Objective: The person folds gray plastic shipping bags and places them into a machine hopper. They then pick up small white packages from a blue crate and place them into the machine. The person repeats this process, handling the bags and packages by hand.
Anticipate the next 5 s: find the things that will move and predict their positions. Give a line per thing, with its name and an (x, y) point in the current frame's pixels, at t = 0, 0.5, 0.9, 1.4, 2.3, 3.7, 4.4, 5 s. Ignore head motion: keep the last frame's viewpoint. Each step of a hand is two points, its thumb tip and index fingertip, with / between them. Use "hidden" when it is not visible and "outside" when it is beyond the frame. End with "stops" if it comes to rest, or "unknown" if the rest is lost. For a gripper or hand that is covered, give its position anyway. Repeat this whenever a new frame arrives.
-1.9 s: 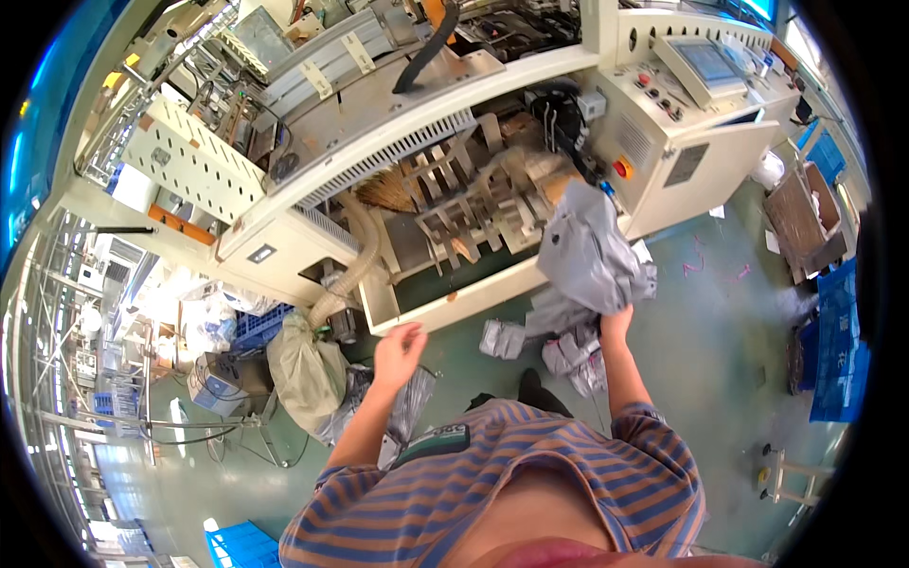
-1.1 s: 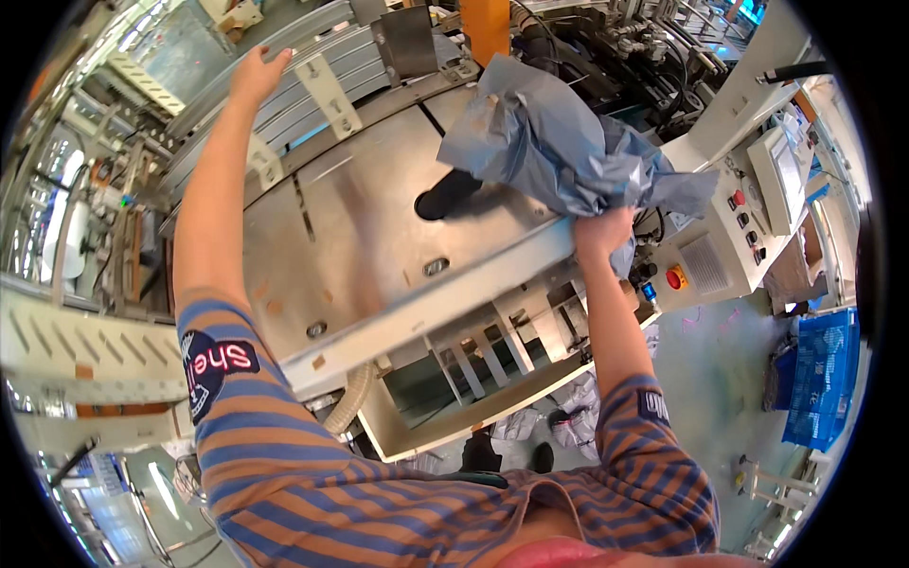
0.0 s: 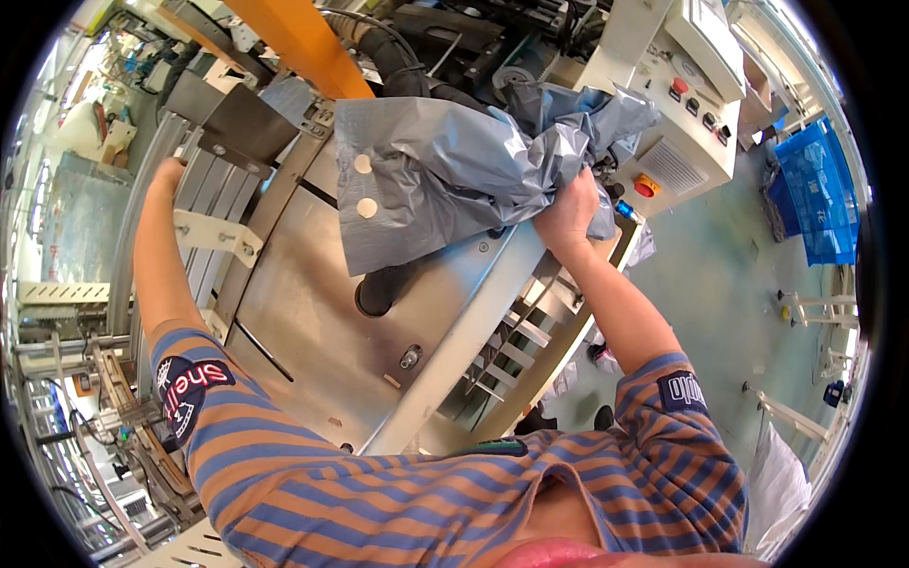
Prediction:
bunch of gray plastic shipping bags: (469, 170) (479, 175) (479, 165) (468, 140) (630, 429) (590, 398) (596, 402) (669, 446)
gray plastic shipping bag: hidden hidden hidden (123, 406) (563, 567) (564, 481) stops
left hand: (191, 170)/(187, 171) (200, 181)/(200, 184) (174, 158)/(170, 158) (140, 521)/(122, 504) outside (606, 446)/(588, 456) (616, 483)/(616, 481) (670, 451)/(667, 449)
right hand: (539, 185)/(556, 170) (542, 194)/(558, 172) (555, 187)/(566, 166) (542, 162)/(551, 147) (631, 432)/(627, 435) (572, 390)/(561, 387) (584, 390)/(580, 382) (663, 465)/(663, 459)

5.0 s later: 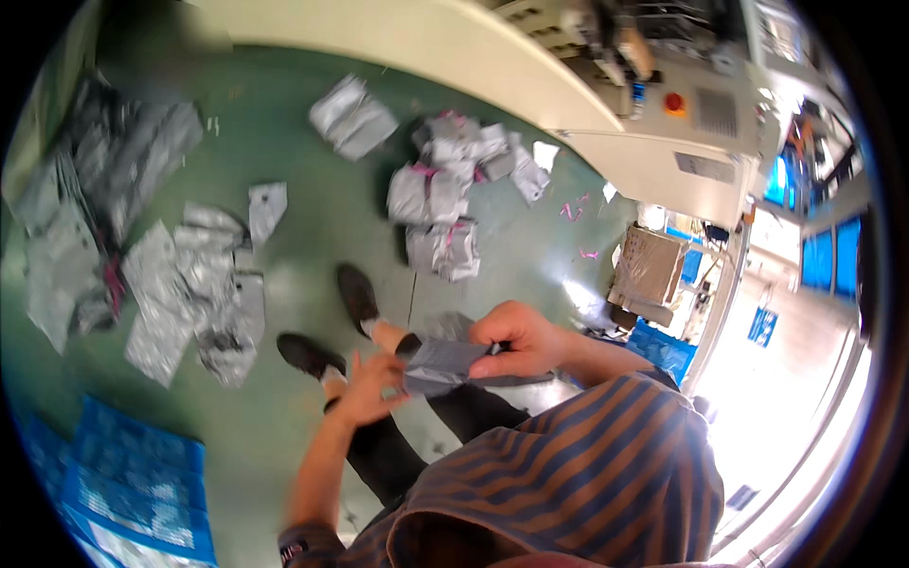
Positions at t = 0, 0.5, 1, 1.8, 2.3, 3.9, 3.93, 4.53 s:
bunch of gray plastic shipping bags: (454, 362) (591, 440) (687, 448) (715, 380) (760, 294) (755, 231) stops
left hand: (403, 394)/(401, 385) (452, 428)/(452, 408) (697, 370)/(680, 357) (720, 325)/(712, 317) (739, 254)/(732, 247) (751, 278)/(745, 265) (752, 279)/(747, 266) (744, 293)/(729, 276)
right hand: (476, 373)/(479, 359) (707, 469)/(694, 464) (699, 476)/(695, 476) (729, 395)/(728, 391) (777, 321)/(774, 319) (761, 191)/(761, 178) (760, 190)/(760, 177) (769, 195)/(764, 181)

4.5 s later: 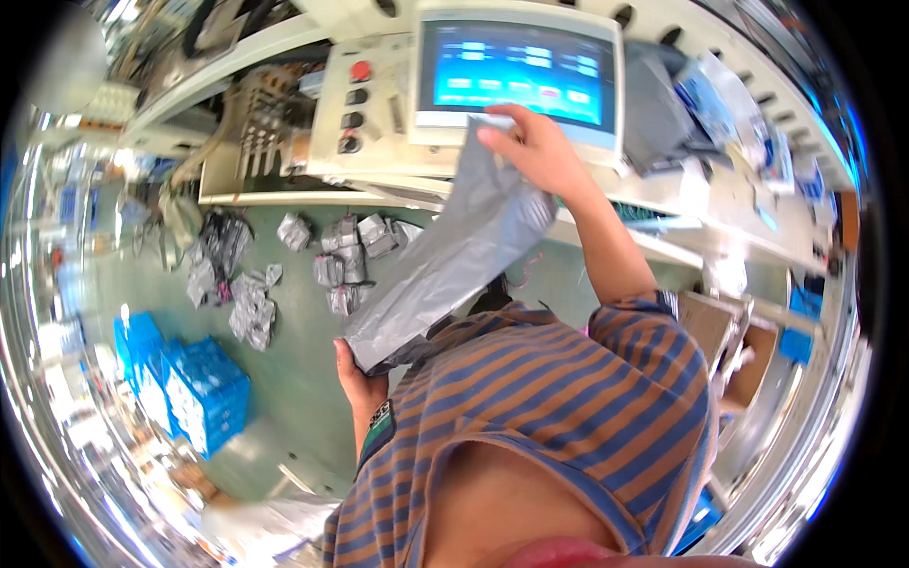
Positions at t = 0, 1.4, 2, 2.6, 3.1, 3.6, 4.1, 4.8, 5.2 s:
bunch of gray plastic shipping bags: (454, 256) (234, 478) (185, 442) (153, 448) (154, 446) (160, 445) (159, 442) (137, 439) (155, 443)
left hand: (333, 344)/(356, 324) (267, 447)/(254, 464) (216, 432)/(217, 429) (197, 456)/(195, 445) (197, 449)/(192, 439) (195, 446)/(192, 436) (203, 448)/(201, 440) (191, 434)/(194, 434) (188, 458)/(182, 436)
right hand: (490, 144)/(492, 122) (219, 463)/(208, 470) (145, 458)/(146, 463) (112, 458)/(110, 457) (127, 471)/(125, 469) (132, 466)/(127, 465) (125, 462)/(121, 461) (110, 469)/(106, 458) (101, 442)/(104, 438)

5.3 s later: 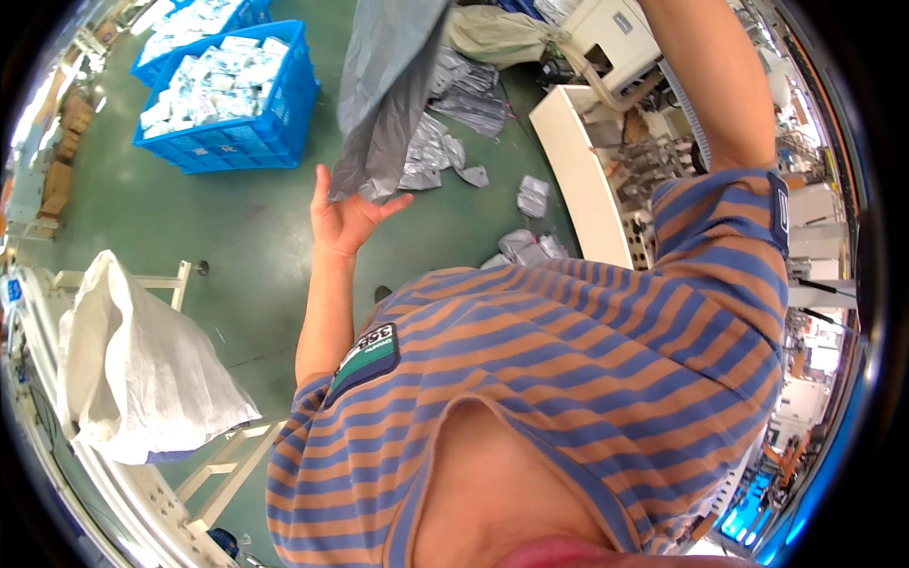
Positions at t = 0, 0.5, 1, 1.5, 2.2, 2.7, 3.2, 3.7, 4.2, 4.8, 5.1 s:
bunch of gray plastic shipping bags: (386, 85) (395, 73) (454, 95) (464, 176) (463, 185) (469, 170) (489, 205) (506, 182) (498, 171) (487, 167) (495, 182)
gray plastic bag with punched holes: hidden hidden hidden (456, 109) (429, 168) (451, 151) hidden hidden hidden hidden hidden
folded gray plastic bag: (474, 176) (474, 176) (474, 176) (474, 176) (474, 176) (474, 176) (475, 182) (492, 170) (484, 153) (469, 143) hidden
left hand: (301, 166)/(367, 145) (368, 148)/(359, 131) (368, 166)/(368, 158) (371, 174)/(374, 169) (403, 167)/(408, 157) (446, 178)/(457, 173) (474, 185)/(467, 174) (494, 172)/(498, 178) (491, 155)/(493, 164) (462, 170)/(470, 167) (466, 182)/(475, 178)
right hand: outside outside (524, 49)/(520, 64) (529, 168)/(523, 174) (458, 186)/(464, 191) (459, 173)/(465, 180) (489, 208)/(497, 214) (493, 184)/(499, 187) (497, 176)/(496, 179) (489, 166)/(491, 172) (505, 176)/(503, 182)

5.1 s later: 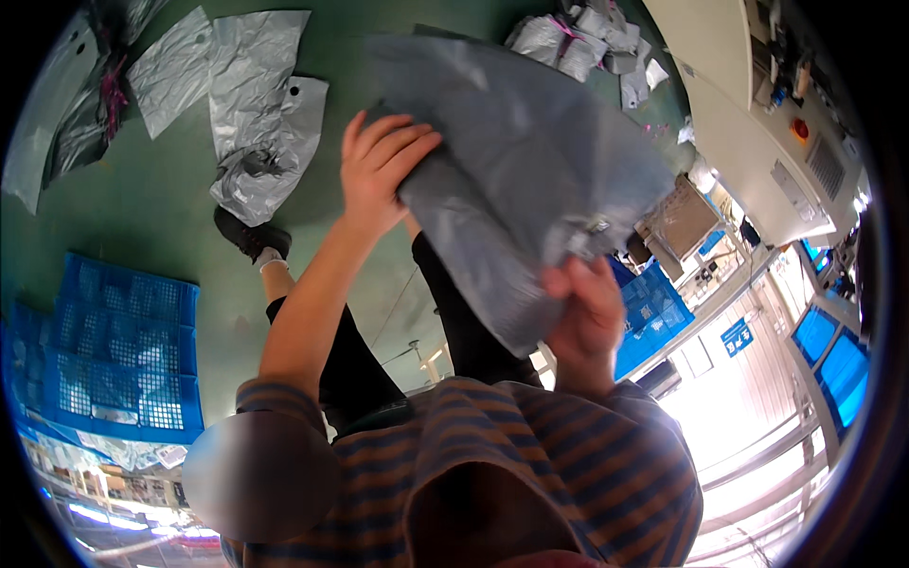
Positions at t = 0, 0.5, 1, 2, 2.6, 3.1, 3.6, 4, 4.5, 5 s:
bunch of gray plastic shipping bags: (518, 177) (525, 135) (446, 150) (407, 123) (499, 138) (420, 243) outside hidden hidden hidden
gray plastic shipping bag: (253, 78) (250, 67) (207, 87) (307, 104) hidden hidden hidden hidden hidden hidden
crumpled gray plastic bag: (267, 163) (267, 163) (267, 163) (267, 163) (279, 161) (251, 321) outside hidden hidden hidden
left hand: (419, 164)/(430, 137) (236, 94)/(203, 98) (163, 117)/(152, 130) (303, 140)/(306, 132) (318, 116)/(305, 113) (407, 321)/(387, 307) outside unknown
right hand: (581, 265)/(567, 230) (603, 224)/(597, 208) (499, 206)/(499, 187) (400, 172)/(410, 132) (553, 199)/(557, 179) (445, 310)/(449, 260) outside unknown

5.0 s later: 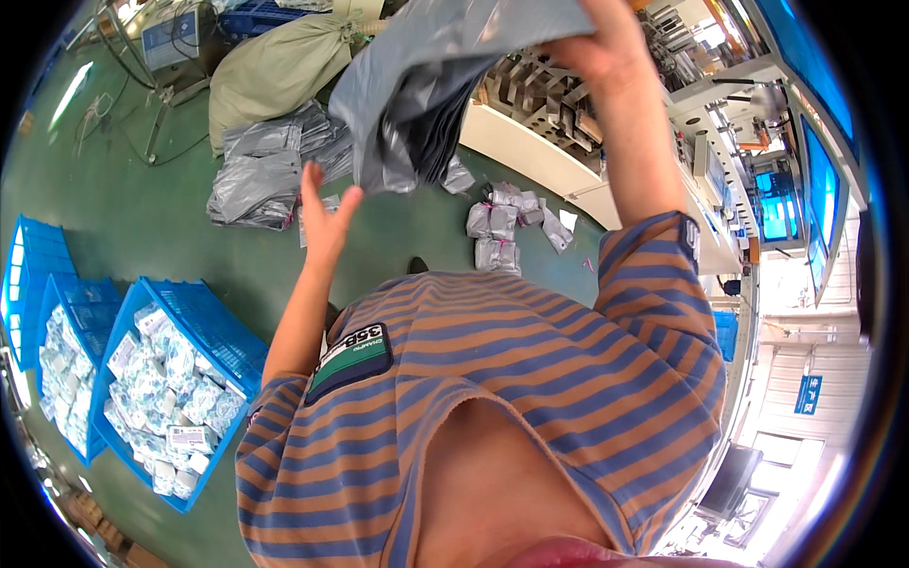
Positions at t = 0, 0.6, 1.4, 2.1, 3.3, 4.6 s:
bunch of gray plastic shipping bags: (426, 78) (354, 67) (468, 133) (499, 138) (539, 115) (532, 106)
left hand: (357, 189)/(312, 165) (243, 136)/(263, 113) (246, 177)/(331, 157) (312, 227)/(325, 229) (351, 178)/(370, 169) (405, 196)/(391, 177)
right hand: outside outside (670, 99)/(640, 48) (669, 86)/(649, 39) (729, 54)/(693, 8) (641, 68)/(595, 46)

